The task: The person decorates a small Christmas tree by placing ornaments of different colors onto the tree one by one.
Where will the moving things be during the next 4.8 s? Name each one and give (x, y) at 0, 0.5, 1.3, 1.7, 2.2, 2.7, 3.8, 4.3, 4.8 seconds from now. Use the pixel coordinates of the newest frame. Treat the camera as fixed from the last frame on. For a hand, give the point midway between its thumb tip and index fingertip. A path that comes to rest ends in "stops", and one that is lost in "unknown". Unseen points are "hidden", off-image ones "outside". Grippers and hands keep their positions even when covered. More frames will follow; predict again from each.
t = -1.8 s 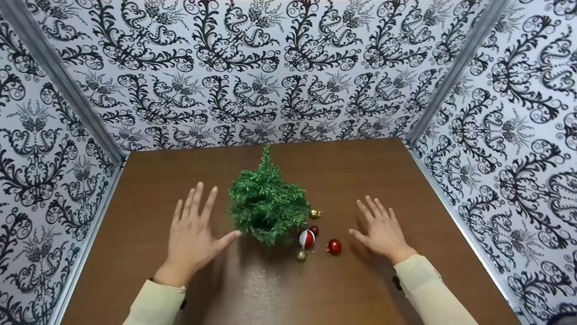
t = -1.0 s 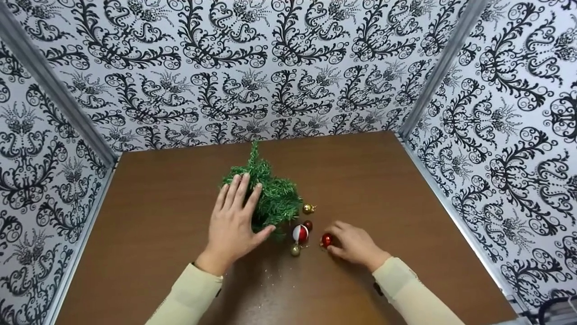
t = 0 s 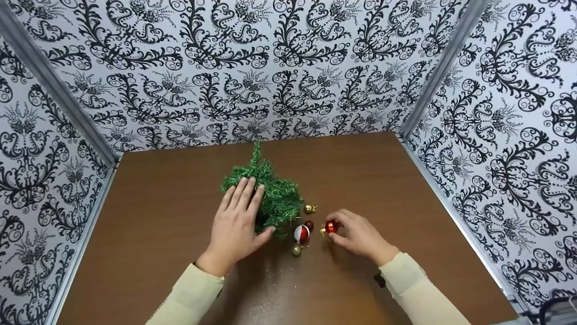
shiny red ball ornament: (331, 227) (309, 232) (288, 235) (283, 240) (276, 240) (280, 244) (272, 242) (274, 236) (275, 235)
left hand: (270, 209) (271, 210) (280, 232) (273, 235) (272, 235) (267, 239) (263, 234) (265, 227) (265, 223)
right hand: (329, 231) (310, 235) (289, 239) (286, 243) (280, 242) (285, 243) (280, 237) (282, 225) (281, 223)

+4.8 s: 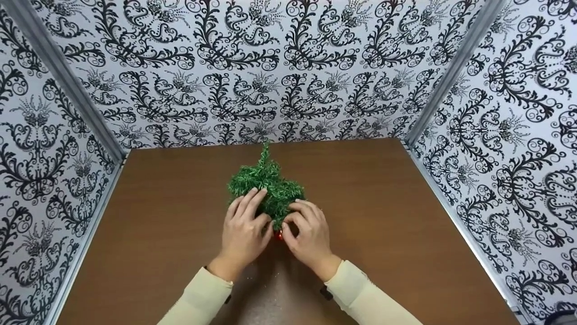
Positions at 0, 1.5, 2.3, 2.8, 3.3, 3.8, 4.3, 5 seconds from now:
left hand: (271, 224) (269, 226) (281, 216) (282, 216) (282, 215) (277, 214) (271, 216) (260, 212)
right hand: (287, 224) (290, 229) (325, 227) (309, 237) stops

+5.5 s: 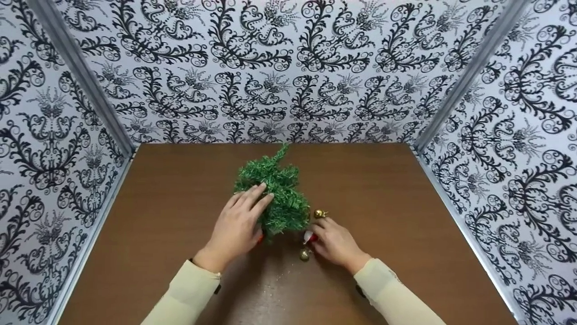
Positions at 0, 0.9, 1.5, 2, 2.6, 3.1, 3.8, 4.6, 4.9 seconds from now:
red and white ball ornament: (310, 237) (308, 233) (287, 234) (291, 238) (283, 243) (274, 246) (279, 241) (276, 242) (275, 244)
left hand: (267, 212) (272, 220) (277, 232) (272, 230) (275, 232) (268, 231) (270, 224) (270, 228) (268, 230)
right hand: (312, 238) (307, 234) (290, 235) (290, 236) (279, 237) (283, 234) (285, 224) (285, 229) (286, 230)

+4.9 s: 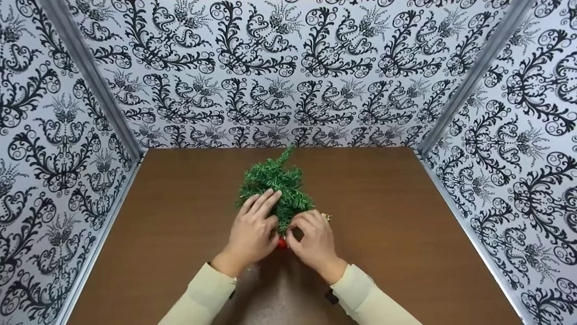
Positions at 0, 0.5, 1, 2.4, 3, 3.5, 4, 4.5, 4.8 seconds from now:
red and white ball ornament: (282, 243) (285, 239) (286, 241) (289, 233) (289, 233) (289, 233) (289, 233) (289, 233) hidden
left hand: (274, 232) (278, 225) (277, 227) (289, 216) (282, 215) (272, 213) (264, 209) (255, 209) (255, 208)
right hand: (291, 232) (293, 225) (293, 230) (328, 235) stops

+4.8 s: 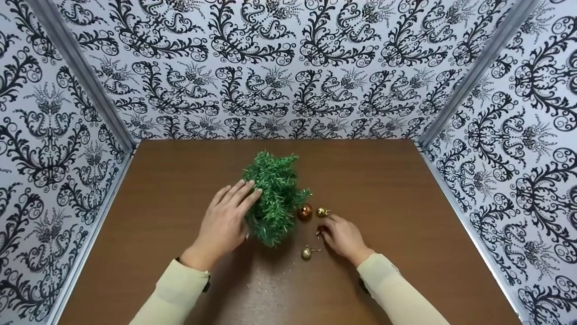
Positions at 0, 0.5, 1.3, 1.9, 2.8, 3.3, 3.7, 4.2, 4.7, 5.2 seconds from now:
small dark red ball ornament: (321, 229) (324, 225) (291, 222) (285, 222) (279, 230) (275, 234) (272, 233) (270, 231) (268, 229) hidden
left hand: (251, 205) (257, 205) (280, 225) (273, 225) (276, 225) (274, 228) (266, 225) (265, 216) stops
right hand: (323, 231) (324, 229) (293, 225) (287, 227) (281, 231) (280, 232) (283, 230) (280, 221) (282, 219) (285, 219)

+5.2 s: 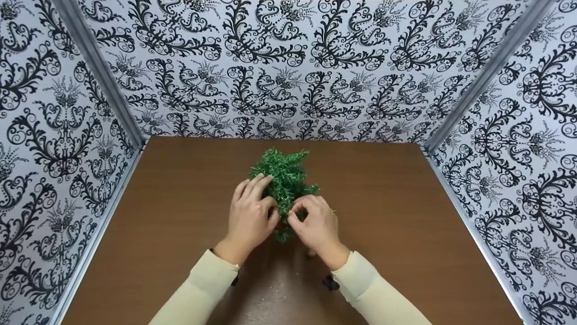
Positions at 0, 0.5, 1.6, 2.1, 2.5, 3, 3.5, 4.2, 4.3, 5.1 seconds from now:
left hand: (276, 210) (272, 214) (270, 213) (271, 212) (287, 201) (286, 203) (292, 207) (292, 211) (290, 212) (286, 218)
right hand: (293, 216) (290, 217) (301, 222) (306, 222) (323, 216) (319, 248) (311, 254) stops

